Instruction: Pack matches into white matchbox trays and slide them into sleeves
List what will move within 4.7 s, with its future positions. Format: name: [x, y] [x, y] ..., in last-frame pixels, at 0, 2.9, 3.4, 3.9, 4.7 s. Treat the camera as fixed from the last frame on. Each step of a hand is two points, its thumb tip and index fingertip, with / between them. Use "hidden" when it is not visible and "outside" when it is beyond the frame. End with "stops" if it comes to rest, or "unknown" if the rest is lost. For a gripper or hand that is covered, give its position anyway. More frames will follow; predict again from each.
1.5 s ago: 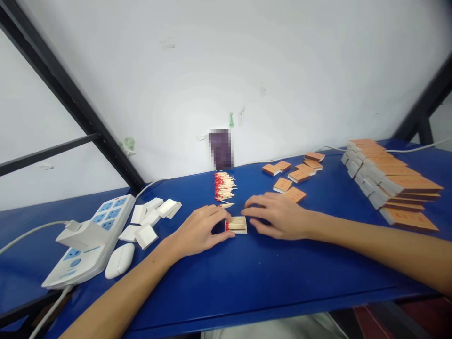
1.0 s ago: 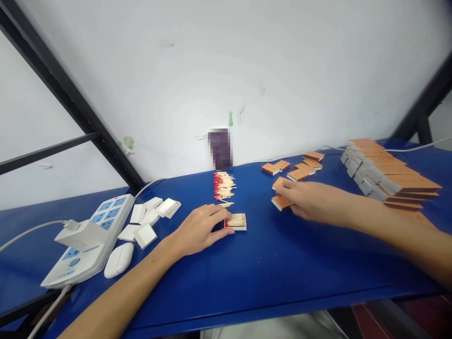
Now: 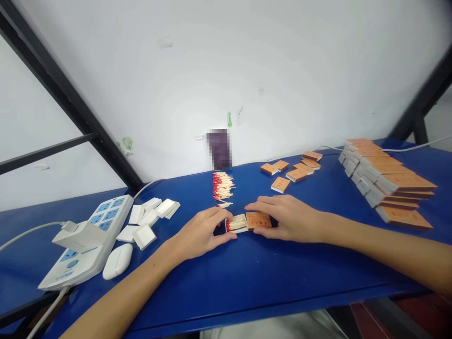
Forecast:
orange matchbox sleeve: [258, 220] hidden [402, 211] stops
orange matchbox sleeve: [280, 185] [280, 185] [280, 185] [271, 191] [273, 191]
white matchbox tray: [165, 207] hidden [168, 204] [177, 196] [239, 238]
left hand: [236, 236]/[232, 225] [191, 196]/[186, 195] [175, 200]/[174, 194] [187, 199]/[189, 187] [217, 202]/[218, 200]

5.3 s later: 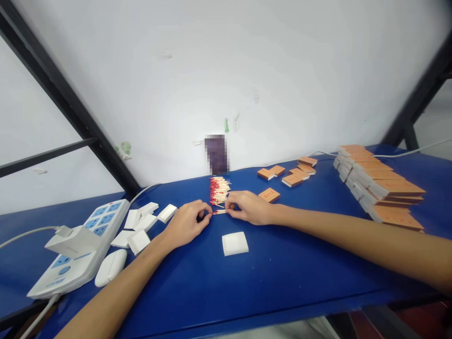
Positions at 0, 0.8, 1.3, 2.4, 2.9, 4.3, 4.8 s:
left hand: [211, 215]/[212, 217] [218, 215]/[214, 218] [213, 219]/[216, 211] [213, 213]/[215, 215] [213, 214]/[215, 215] [210, 217]/[216, 217] [209, 211]/[216, 203]
right hand: [230, 211]/[230, 213] [229, 213]/[230, 216] [230, 210]/[228, 212] [230, 211]/[230, 213] [233, 215]/[231, 218] [229, 210]/[226, 212] [228, 210]/[220, 204]

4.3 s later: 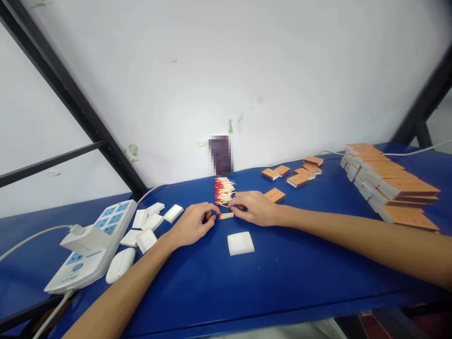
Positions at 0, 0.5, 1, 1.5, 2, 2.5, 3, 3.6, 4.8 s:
left hand: [215, 217]/[220, 216] [213, 211]/[220, 203] [214, 212]/[219, 208] [218, 210]/[220, 208] [221, 208]/[222, 209] [221, 209]/[223, 208] [221, 210]/[225, 206] [215, 212]/[219, 208] [217, 211]/[219, 212]
right hand: [234, 210]/[230, 212] [233, 209]/[224, 204] [233, 210]/[227, 209] [234, 207]/[224, 205] [232, 203]/[223, 204] [233, 205]/[224, 207] [233, 206]/[226, 210] [236, 207]/[236, 208] [231, 212]/[233, 213]

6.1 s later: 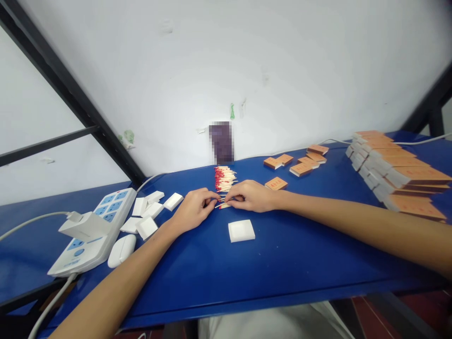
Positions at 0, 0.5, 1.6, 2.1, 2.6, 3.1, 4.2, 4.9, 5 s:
left hand: [216, 200]/[222, 200] [218, 202]/[224, 199] [219, 201]/[221, 203] [218, 203]/[226, 202] [218, 202]/[219, 205] [213, 201]/[221, 200] [220, 209]/[216, 208] stops
right hand: [231, 204]/[227, 204] [233, 205]/[233, 206] [235, 195]/[234, 196] [236, 195]/[230, 198] [232, 192]/[224, 193] [229, 199]/[223, 200] [239, 199]/[232, 197] [232, 202]/[232, 202] [232, 203]/[231, 203]

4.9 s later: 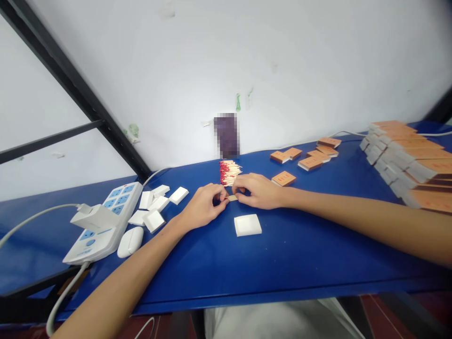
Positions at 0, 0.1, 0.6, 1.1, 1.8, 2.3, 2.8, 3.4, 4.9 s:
right hand: [238, 196]/[238, 197] [238, 198]/[236, 198] [237, 201]/[234, 201] [238, 200]/[237, 202] [237, 198]/[238, 197] [237, 197]/[237, 196] [236, 198]/[239, 199] [237, 199]/[244, 201] [242, 201]/[245, 203]

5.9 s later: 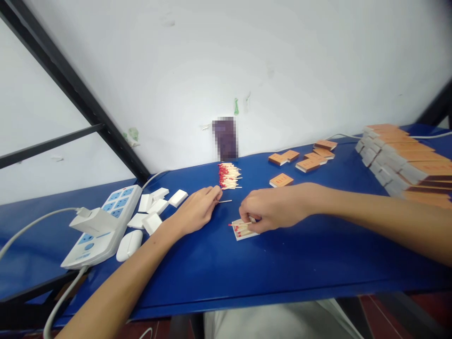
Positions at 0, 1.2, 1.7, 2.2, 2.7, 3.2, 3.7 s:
few red-tipped matches: [232, 187] [232, 187] [232, 187] [232, 187] [231, 186] [230, 190] [230, 198]
left hand: [218, 200]/[217, 204] [248, 245]/[233, 227] [238, 235]/[238, 219] [243, 236]/[235, 222] [245, 237]/[235, 220] [224, 203]/[227, 205] [221, 198]/[224, 192]
right hand: [256, 228]/[256, 230] [254, 226]/[253, 221] [251, 218]/[258, 221] [250, 219]/[260, 222] [242, 195]/[245, 198] [239, 194]/[231, 192] [243, 198]/[238, 200]

